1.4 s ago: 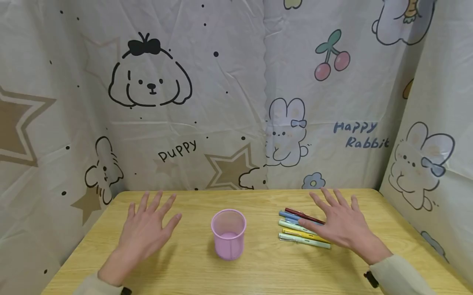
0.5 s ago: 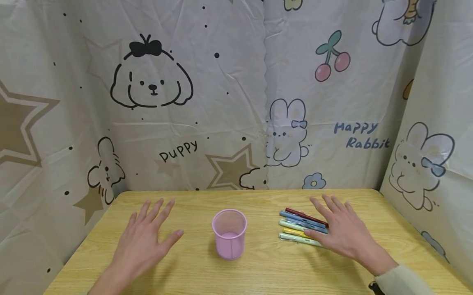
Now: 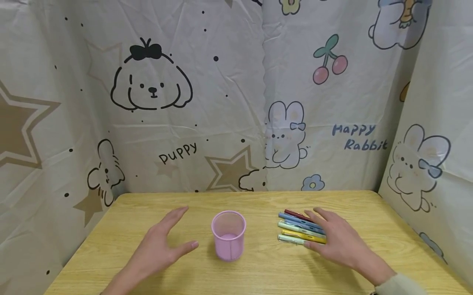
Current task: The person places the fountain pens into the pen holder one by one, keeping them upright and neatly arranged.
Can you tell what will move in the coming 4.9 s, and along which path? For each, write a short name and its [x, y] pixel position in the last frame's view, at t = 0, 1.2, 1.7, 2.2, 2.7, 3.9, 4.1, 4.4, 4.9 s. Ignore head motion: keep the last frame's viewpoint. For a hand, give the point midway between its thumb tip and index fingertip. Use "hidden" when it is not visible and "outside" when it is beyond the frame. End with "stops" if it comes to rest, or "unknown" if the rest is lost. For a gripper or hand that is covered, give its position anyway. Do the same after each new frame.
light green fountain pen: [298, 241] [298, 241] [298, 241] [298, 241] [301, 244] [301, 250] stops
left hand: [195, 221] [219, 220] [221, 223] stops
right hand: [302, 226] [298, 240] [299, 241] [298, 241] [298, 244] [294, 249] stops

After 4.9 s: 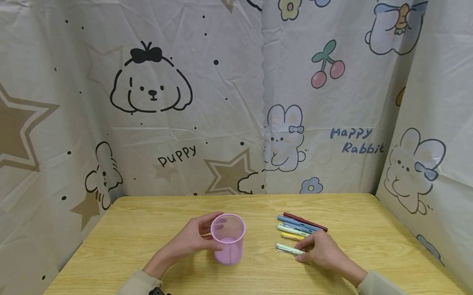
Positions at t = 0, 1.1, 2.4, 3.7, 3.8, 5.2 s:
light green fountain pen: [301, 252] [301, 254] [288, 238] [259, 214] [257, 212] [230, 212]
right hand: [293, 252] [294, 252] [282, 237] [256, 210] [255, 209] [229, 211]

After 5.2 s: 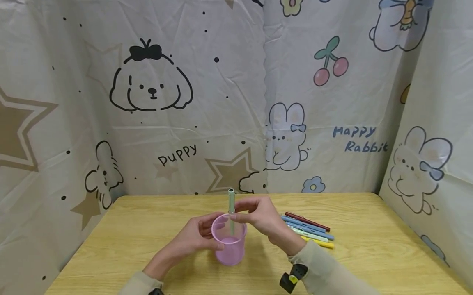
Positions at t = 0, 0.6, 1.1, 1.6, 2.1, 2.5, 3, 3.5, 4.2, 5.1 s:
light green fountain pen: [231, 212] [229, 219] [225, 234] stops
yellow fountain pen: [310, 241] [310, 241] [310, 241] [310, 241] [310, 241] [310, 241] [310, 241] [310, 241] [301, 238] [302, 247]
right hand: [230, 211] [226, 216] [228, 219] [268, 217] [296, 233] [300, 237] [302, 237] [304, 238] [303, 239] [301, 247]

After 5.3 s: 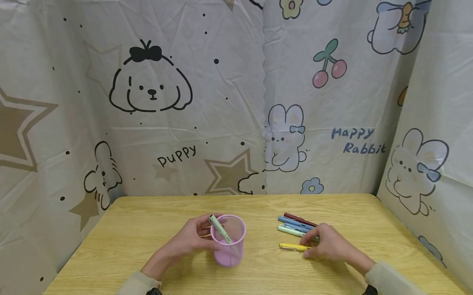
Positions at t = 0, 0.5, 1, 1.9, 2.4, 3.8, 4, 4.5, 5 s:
yellow fountain pen: [303, 248] [303, 249] [302, 249] [303, 250] [301, 247] [280, 236] [275, 235] [263, 228] [252, 218]
right hand: [299, 249] [299, 248] [298, 249] [297, 249] [296, 247] [274, 234] [270, 233] [259, 225] [249, 216]

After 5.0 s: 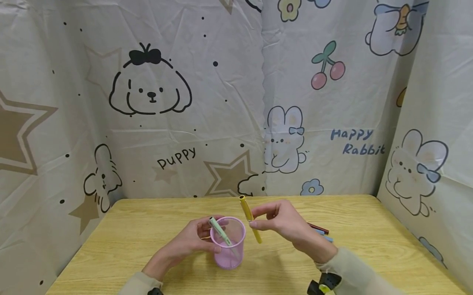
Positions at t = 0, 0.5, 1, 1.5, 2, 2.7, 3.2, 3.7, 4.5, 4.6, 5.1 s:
yellow fountain pen: [251, 220] [236, 213] [228, 218] [226, 223] [226, 226] [231, 243] stops
right hand: [249, 217] [236, 212] [226, 216] [224, 220] [223, 224] [239, 219] [273, 220] [292, 229] [298, 233] stops

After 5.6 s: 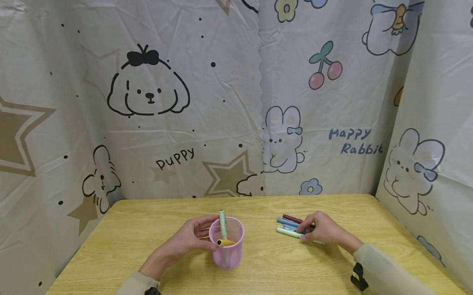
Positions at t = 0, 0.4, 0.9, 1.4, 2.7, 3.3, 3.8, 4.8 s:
light green fountain pen: [298, 235] [298, 238] [298, 245] [298, 244] [297, 247] [297, 247] [296, 246] [292, 240]
right hand: [296, 235] [295, 237] [295, 242] [294, 241] [291, 244] [290, 246] [290, 244] [283, 237]

